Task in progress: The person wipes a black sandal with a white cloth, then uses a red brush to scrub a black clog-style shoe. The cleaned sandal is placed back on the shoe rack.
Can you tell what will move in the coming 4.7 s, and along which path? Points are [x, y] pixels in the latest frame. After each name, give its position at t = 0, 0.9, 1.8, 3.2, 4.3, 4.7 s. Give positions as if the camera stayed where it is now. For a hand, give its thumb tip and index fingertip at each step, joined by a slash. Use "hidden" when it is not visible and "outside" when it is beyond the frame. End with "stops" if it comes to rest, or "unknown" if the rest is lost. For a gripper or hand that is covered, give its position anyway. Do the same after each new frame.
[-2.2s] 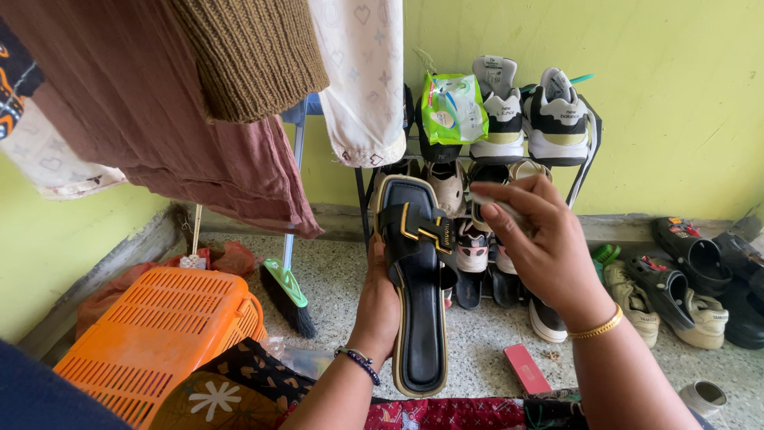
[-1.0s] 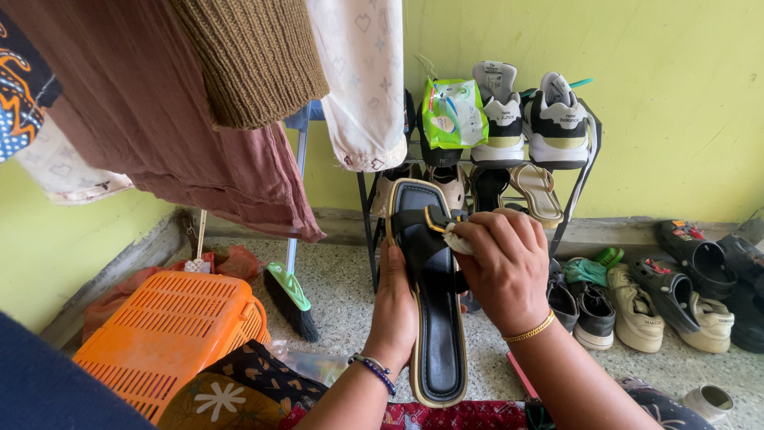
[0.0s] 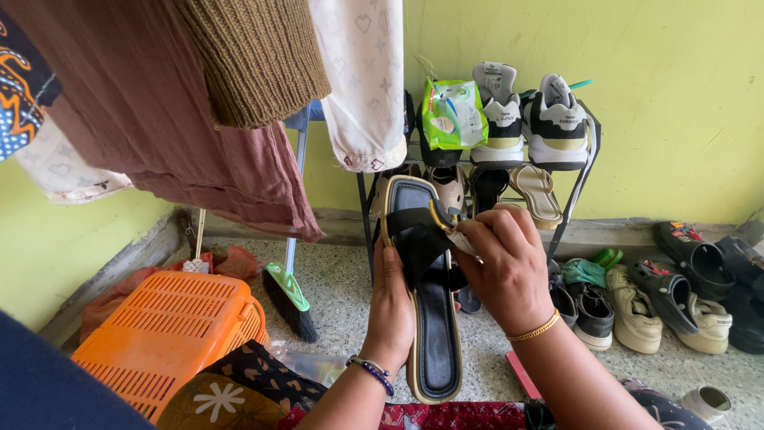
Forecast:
black sandal with gold buckle: [425, 290] [427, 305] [425, 307] [430, 292] [552, 234] [547, 212]
white cloth: [462, 242] [482, 253] [480, 256] [475, 242] [602, 286] [576, 260]
left hand: [385, 249]/[392, 224] [402, 257]/[425, 239] [405, 259]/[427, 247] [396, 244]/[449, 261] [446, 265]/[454, 274] [433, 266]/[433, 260]
right hand: [458, 247]/[461, 223] [467, 265]/[452, 240] [466, 277]/[456, 262] [448, 263]/[452, 219] [587, 253]/[572, 259] [570, 228]/[561, 238]

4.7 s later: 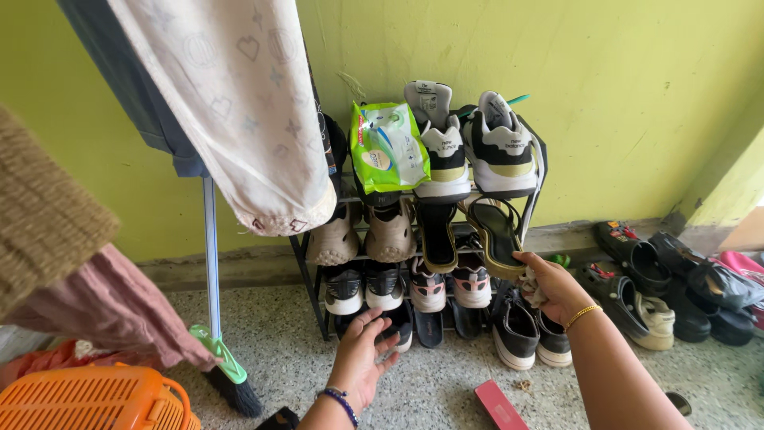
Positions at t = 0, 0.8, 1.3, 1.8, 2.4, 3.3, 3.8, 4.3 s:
white cloth: [531, 287] [535, 267] [530, 288] [448, 285] [467, 290] [400, 313] [429, 259] [568, 289]
left hand: [380, 321]/[380, 311] [373, 312]/[379, 307] [375, 309]/[385, 307] [359, 304]/[396, 304] [379, 316]/[435, 307] [362, 298]/[414, 291] [428, 254]/[451, 260] [444, 275]/[450, 256]
right hand: [521, 253]/[513, 263] [524, 240]/[521, 240] [512, 256]/[516, 245] [446, 283]/[442, 262] [474, 318]/[468, 302] [416, 370]/[406, 347] [446, 305]/[430, 279] [562, 325]/[560, 321]

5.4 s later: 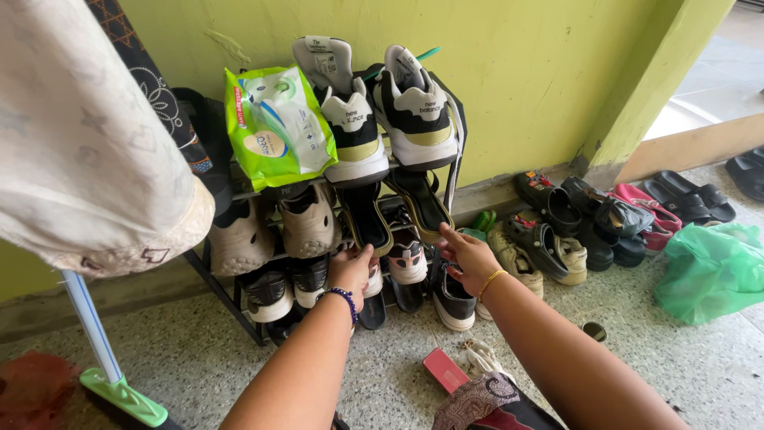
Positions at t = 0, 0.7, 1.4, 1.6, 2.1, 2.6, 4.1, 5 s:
clear plastic bag with small items: hidden hidden outside outside outside outside [255, 419] outside
left hand: [372, 242]/[375, 248] [410, 322]/[416, 303] [388, 360]/[390, 349] [342, 375]/[345, 362] outside outside outside/[276, 428] [404, 311]/[398, 274]
right hand: [444, 223]/[440, 235] [520, 366]/[520, 362] [511, 347]/[505, 336] [489, 346]/[481, 335] [382, 392]/[378, 380] [402, 395]/[397, 390] outside [467, 264]/[420, 241]

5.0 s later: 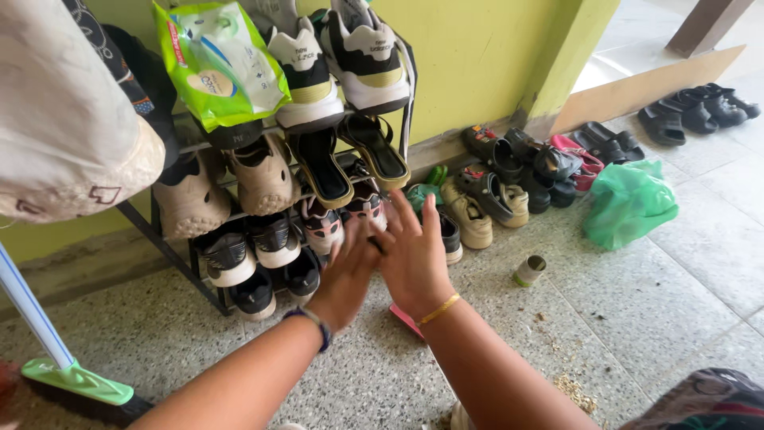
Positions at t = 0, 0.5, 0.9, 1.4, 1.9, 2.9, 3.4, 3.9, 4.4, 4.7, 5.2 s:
black clog with red charms: [485, 191] [485, 191] [485, 191] [485, 191] [500, 207] [481, 197] [481, 232] [476, 243] [501, 240] [491, 239] [442, 254]
left hand: [376, 249]/[369, 220] [359, 239]/[370, 231] [397, 223]/[396, 220] [420, 225]/[421, 217] [433, 273]/[438, 266] [432, 236]/[429, 233] [418, 257]/[417, 254] [419, 259]/[419, 256] [423, 252]/[424, 250] [426, 249]/[427, 246] [463, 274]/[455, 264]
right hand: [432, 199]/[388, 186] [491, 237]/[490, 241] [638, 214]/[654, 205] [584, 209]/[587, 197] [525, 235]/[534, 223] [504, 220]/[522, 188] [501, 253]/[519, 232] [474, 264]/[488, 221] [491, 256]/[510, 238] [494, 247]/[513, 240] [459, 254]/[452, 265]

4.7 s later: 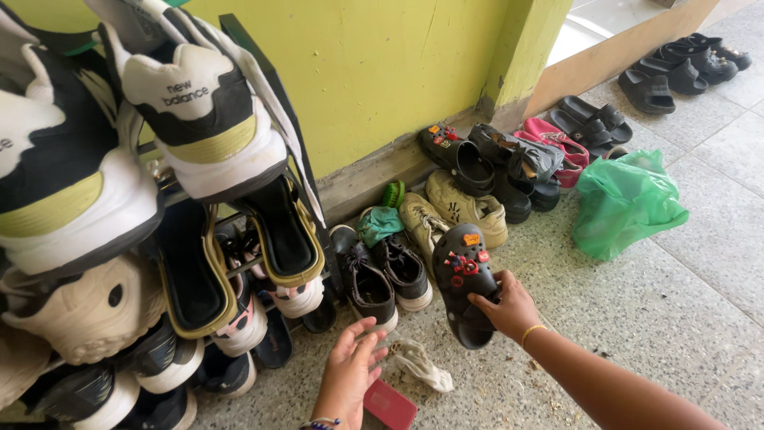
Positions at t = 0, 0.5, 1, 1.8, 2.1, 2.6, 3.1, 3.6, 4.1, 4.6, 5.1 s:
red scrub brush: [389, 405] [389, 405] [389, 405] [440, 362] [477, 216] [370, 404] [437, 327] [470, 317] [503, 317] [422, 385] [426, 354]
black clog with red charms: [466, 284] [400, 326] [314, 349] [309, 374] [275, 363] [297, 409] [322, 397] [334, 392] [355, 401] [326, 394] [342, 381]
left hand: [375, 335]/[378, 324] [429, 364]/[420, 341] [296, 357]/[302, 363] [310, 367]/[298, 369] [273, 353]/[267, 352] [316, 392]/[304, 381] [356, 384]/[329, 364] [358, 391]/[330, 362] [400, 408]/[355, 358] [411, 413]/[371, 353] [395, 428]/[375, 362]
right hand: [469, 297]/[493, 281] [423, 325]/[418, 334] [403, 379]/[402, 377] [446, 380]/[445, 367] [491, 241]/[478, 201] outside/[367, 380] [432, 408]/[443, 302] [453, 387]/[482, 294] [496, 402]/[510, 295] outside/[423, 375] [443, 426]/[415, 343]

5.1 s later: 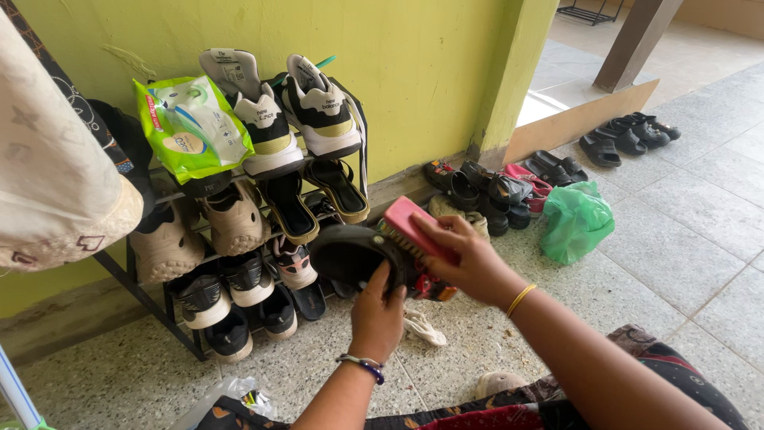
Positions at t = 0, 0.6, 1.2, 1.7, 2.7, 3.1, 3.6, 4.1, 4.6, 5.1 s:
red scrub brush: [420, 232] [445, 232] [433, 232] [444, 229] [435, 223] [418, 227] [400, 237] [448, 197] [406, 219] [412, 224]
black clog with red charms: [376, 260] [360, 250] [374, 253] [356, 246] [333, 253] [326, 253] [341, 265] [351, 253] stops
left hand: [403, 288]/[393, 257] [375, 273]/[366, 239] [381, 277]/[377, 244] [362, 265]/[357, 230] [352, 266]/[331, 234] [348, 261]/[321, 233] [341, 259]/[337, 251] [346, 259]/[333, 246] [342, 253]/[337, 243] [319, 254]/[326, 250]
right hand: [428, 265]/[415, 225] [457, 259]/[435, 220] [442, 264]/[428, 220] [450, 261]/[433, 221] [447, 252]/[426, 217] [426, 254]/[411, 222] [412, 270]/[396, 231] [449, 226]/[443, 190] [408, 256]/[403, 209] [410, 264]/[411, 212]

